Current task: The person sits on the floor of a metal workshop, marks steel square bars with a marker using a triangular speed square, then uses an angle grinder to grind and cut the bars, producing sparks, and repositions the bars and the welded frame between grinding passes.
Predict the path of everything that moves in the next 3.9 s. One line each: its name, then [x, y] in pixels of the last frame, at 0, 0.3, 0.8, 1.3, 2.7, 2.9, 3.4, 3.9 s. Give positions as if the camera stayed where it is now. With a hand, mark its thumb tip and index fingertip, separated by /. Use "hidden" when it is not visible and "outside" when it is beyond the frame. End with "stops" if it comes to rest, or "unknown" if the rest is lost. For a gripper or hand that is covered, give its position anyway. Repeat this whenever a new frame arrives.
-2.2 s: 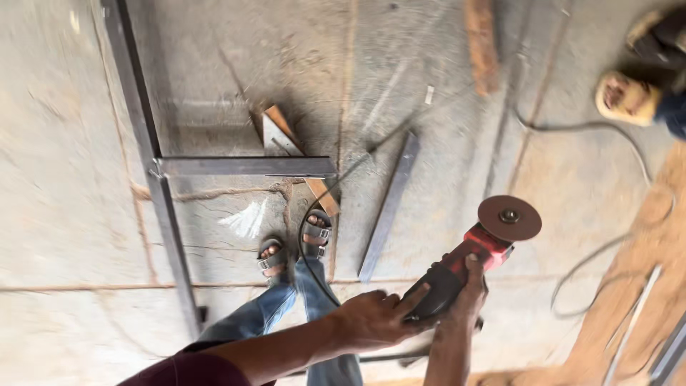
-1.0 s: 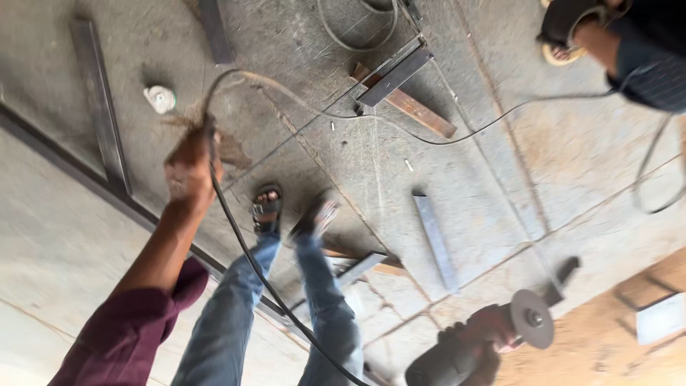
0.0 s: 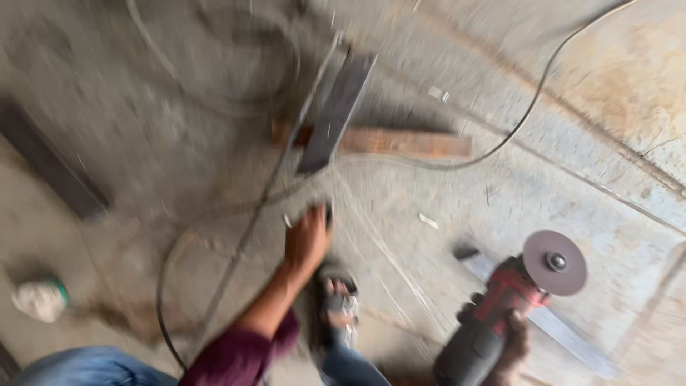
red and grey angle grinder: [506, 306] [502, 315] [533, 379] outside [554, 259] [554, 252] stops
long mitre-cut steel bar: [541, 318] [541, 318] [541, 318] [541, 318] [541, 318] [542, 319] [466, 289] [425, 281]
grinder power cord: [230, 209] [230, 209] [302, 223] hidden [482, 161] stops
small steel offcut: [325, 214] [108, 173] hidden hidden hidden hidden outside outside
left hand: [331, 211]/[322, 198] [170, 203]/[118, 177] [299, 233]/[294, 225] unknown
right hand: [515, 314]/[490, 289] [512, 313]/[487, 288] outside/[522, 339] outside [549, 248]/[525, 257] [493, 303]/[517, 283] [433, 281]/[454, 256] [420, 291]/[439, 269]

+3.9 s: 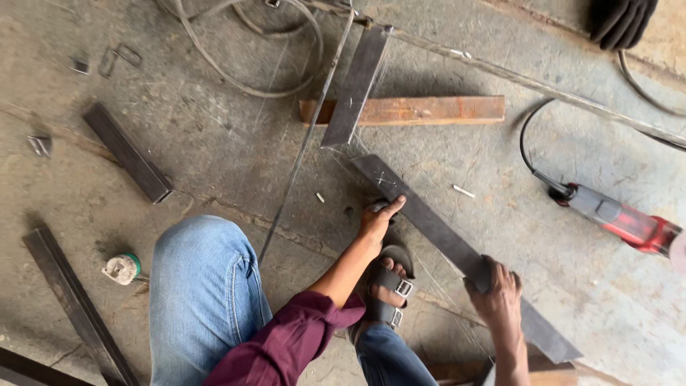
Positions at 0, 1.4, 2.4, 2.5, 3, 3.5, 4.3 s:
long mitre-cut steel bar: [463, 255] [421, 249] [413, 252] [412, 254] [409, 254] stops
left hand: [409, 195]/[404, 201] [370, 181]/[367, 178] [350, 176]/[349, 168] [348, 174]/[349, 168] [341, 175]/[337, 167] stops
right hand: [466, 279]/[487, 255] [424, 283]/[445, 259] [406, 287]/[432, 260] [405, 286]/[431, 259] [406, 286]/[428, 258] [401, 287]/[425, 260] [400, 285]/[424, 261]

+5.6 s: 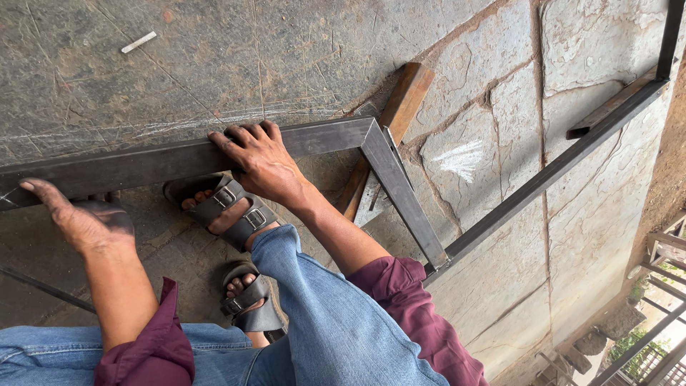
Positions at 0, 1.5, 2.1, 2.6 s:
long mitre-cut steel bar: [161, 163] [192, 145] [182, 146] [175, 146]
left hand: [13, 180]/[25, 164] [21, 161]/[56, 149] outside outside/[13, 149]
right hand: [231, 172]/[207, 131] [239, 154]/[219, 116] stops

